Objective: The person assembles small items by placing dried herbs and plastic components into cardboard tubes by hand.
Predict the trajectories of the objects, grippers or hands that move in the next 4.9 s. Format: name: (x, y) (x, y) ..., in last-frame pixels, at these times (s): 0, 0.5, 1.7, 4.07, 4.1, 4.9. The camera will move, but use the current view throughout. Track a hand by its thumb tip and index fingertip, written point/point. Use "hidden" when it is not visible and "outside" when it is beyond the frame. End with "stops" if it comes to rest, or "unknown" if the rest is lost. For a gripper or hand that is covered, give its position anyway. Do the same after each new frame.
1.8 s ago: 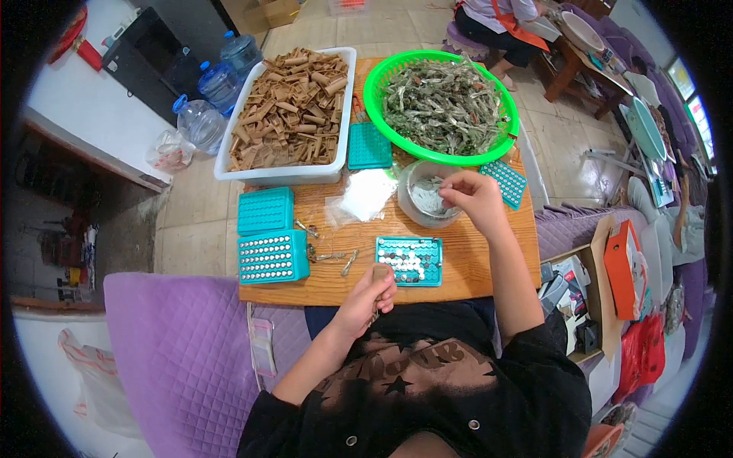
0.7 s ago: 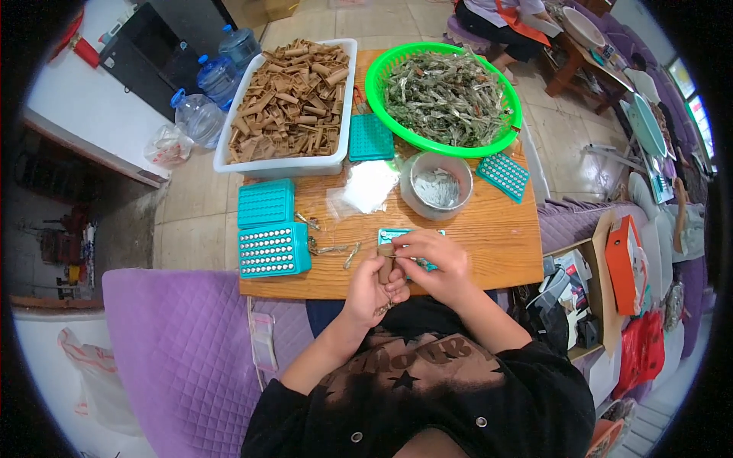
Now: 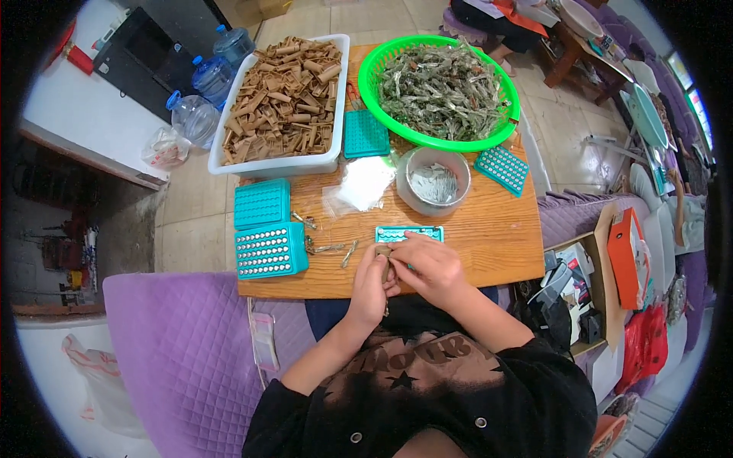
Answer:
brown tube half-shell: hidden hidden hidden (343, 206) (346, 211) (332, 227)
coiled wire bundle with small circuit piece: hidden hidden hidden (386, 156) (383, 157) (356, 191)
left hand: (379, 254)/(395, 252) (387, 253)/(400, 250) (303, 149)/(293, 146) (373, 191)/(361, 175) (374, 180)/(359, 158) (353, 206)/(347, 200)
right hand: (398, 262)/(398, 254) (404, 258)/(404, 250) (539, 171)/(533, 170) (406, 149)/(405, 139) (398, 165)/(396, 155) (366, 197)/(361, 192)

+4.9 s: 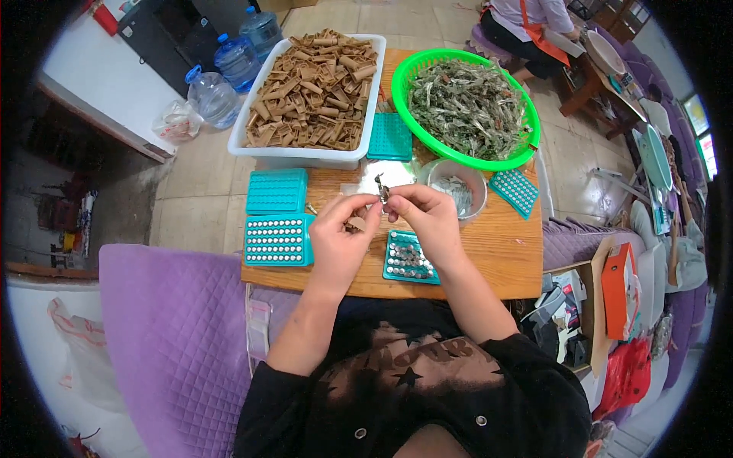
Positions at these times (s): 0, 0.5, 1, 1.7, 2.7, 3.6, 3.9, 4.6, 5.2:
brown tube half-shell: (355, 224) (358, 236) (359, 232) (364, 241) (360, 241) (361, 263) (372, 248) (380, 256) (370, 246)
coiled wire bundle with small circuit piece: (383, 192) (386, 197) (383, 199) (381, 200) (386, 207) (405, 235) (408, 242) (388, 263) (386, 247)
left hand: (378, 207)/(373, 200) (380, 215)/(375, 210) (377, 218)/(372, 212) (377, 216)/(373, 213) (354, 203)/(357, 203) (397, 251)/(394, 232) (364, 244)/(382, 229) (383, 271)/(381, 244) (376, 248)/(373, 233)
right hand: (392, 200)/(386, 194) (396, 201)/(391, 196) (391, 202)/(387, 196) (390, 206)/(387, 199) (394, 205)/(394, 197) (412, 247)/(414, 240) (411, 251)/(412, 244) (391, 265)/(395, 263) (399, 262)/(403, 243)

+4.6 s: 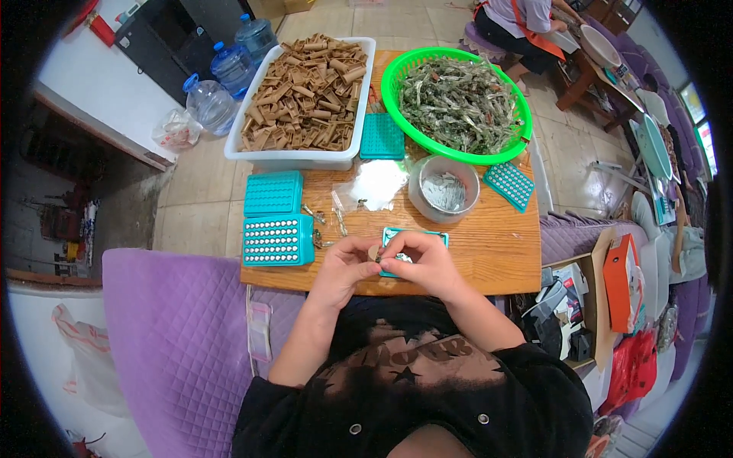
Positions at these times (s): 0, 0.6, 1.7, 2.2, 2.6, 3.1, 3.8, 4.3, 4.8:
brown tube half-shell: (373, 252) (363, 243) (373, 261) (378, 262) (384, 255) (388, 258) hidden hidden hidden
coiled wire bundle with small circuit piece: (381, 259) (379, 243) (392, 275) (395, 282) (402, 278) (404, 281) (411, 298) hidden hidden
left hand: (376, 267)/(374, 241) (368, 244)/(366, 230) (366, 253)/(369, 237) (371, 253)/(376, 239) (376, 247)/(382, 234) (384, 250)/(390, 237) (412, 275)/(422, 261) (546, 429)/(575, 406) (529, 428)/(566, 391)
right hand: (384, 261)/(388, 259) (393, 258)/(396, 239) (441, 262)/(442, 251) (448, 265)/(448, 254) (450, 265)/(451, 256) (451, 265)/(451, 255) (449, 273)/(453, 268) (444, 258)/(439, 251) (434, 254)/(435, 249)

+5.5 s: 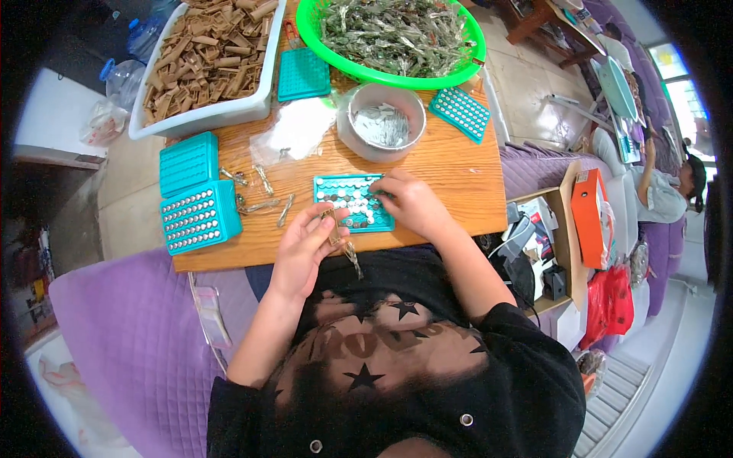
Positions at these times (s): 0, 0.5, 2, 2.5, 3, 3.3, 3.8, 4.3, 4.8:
brown tube half-shell: (336, 232) (335, 228) (336, 228) (340, 227) (346, 226) (331, 211) (315, 217) (282, 215) (287, 222)
coiled wire bundle with small circuit piece: (352, 259) (353, 253) (364, 260) (368, 258) (368, 257) hidden hidden hidden hidden
left hand: (328, 219)/(331, 208) (329, 219)/(334, 207) (327, 217)/(339, 206) (329, 217)/(342, 204) (344, 223)/(348, 205) (333, 216)/(336, 195) (299, 212)/(303, 192) (269, 214)/(271, 201) (272, 219)/(278, 205)
right hand: (384, 199)/(379, 193) (384, 199)/(377, 190) (383, 197)/(383, 184) (380, 208)/(379, 200) (357, 223)/(352, 211) (345, 228)/(335, 203) (326, 239)/(305, 199) (270, 128)/(259, 115) (240, 70)/(243, 66)

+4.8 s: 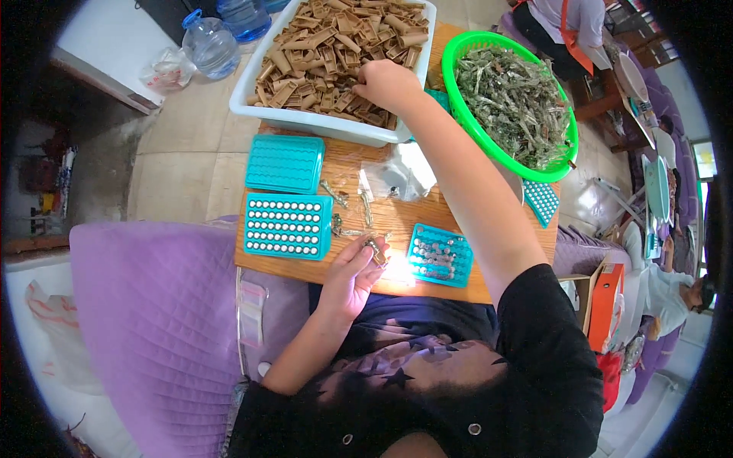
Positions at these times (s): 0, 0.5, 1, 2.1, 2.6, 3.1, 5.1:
brown tube half-shell: (377, 254) (382, 253) (412, 264) (433, 277) (436, 274) (437, 277) (450, 303)
coiled wire bundle with small circuit piece: hidden hidden (433, 286) (428, 269) (431, 270) hidden (482, 303)
brown tube half-shell cover: hidden (364, 76) (438, 261) (449, 298) (453, 275) (437, 274) (450, 301)
left hand: (365, 249)/(370, 235) (369, 249)/(372, 233) (401, 256)/(408, 239) (419, 277)/(425, 251) (427, 279)/(428, 253) (434, 288)/(434, 260) (450, 309)/(458, 286)
right hand: (365, 85)/(367, 81) (371, 73)/(368, 67) (442, 268)/(438, 252) (447, 307)/(448, 291) (449, 290)/(456, 265) (441, 291)/(452, 273) (449, 305)/(458, 287)

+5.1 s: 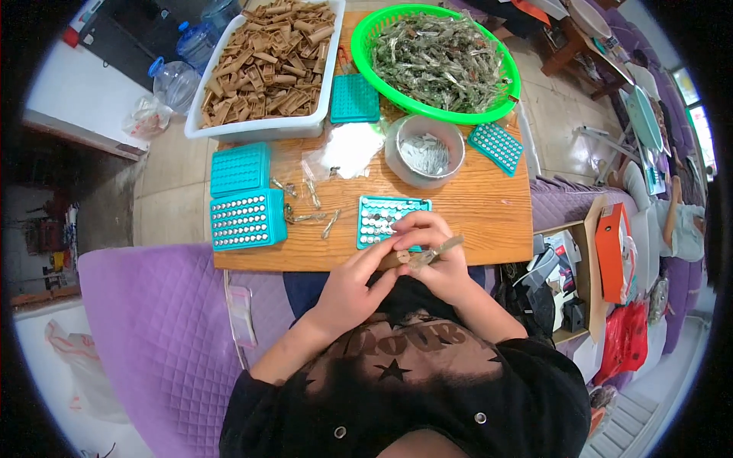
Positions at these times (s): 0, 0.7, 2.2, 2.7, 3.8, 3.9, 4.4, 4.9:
brown tube half-shell: (392, 262) (381, 268) (370, 248) (372, 244) (436, 250) (500, 206) (529, 166) hidden
coiled wire bundle with small circuit piece: (428, 256) hidden (375, 288) hidden (410, 277) (472, 215) (519, 155) hidden
brown tube half-shell cover: (392, 260) (381, 266) (370, 245) (372, 242) (436, 248) (500, 204) (529, 166) hidden
small pale plastic tab: hidden (421, 144) (379, 239) (380, 236) hidden hidden hidden hidden
left hand: (394, 269)/(395, 242) (389, 273)/(389, 251) (377, 251)/(381, 223) (382, 250)/(381, 218) (422, 260)/(430, 227) (394, 233)/(400, 203) (335, 233)/(342, 227) (299, 106)/(293, 100)
right hand: (394, 265)/(394, 243) (429, 144)/(426, 132) (389, 246)/(392, 238) (388, 244)/(392, 234) (442, 253)/(441, 232) (509, 206)/(506, 195) (537, 170)/(533, 169) (545, 171)/(538, 171)

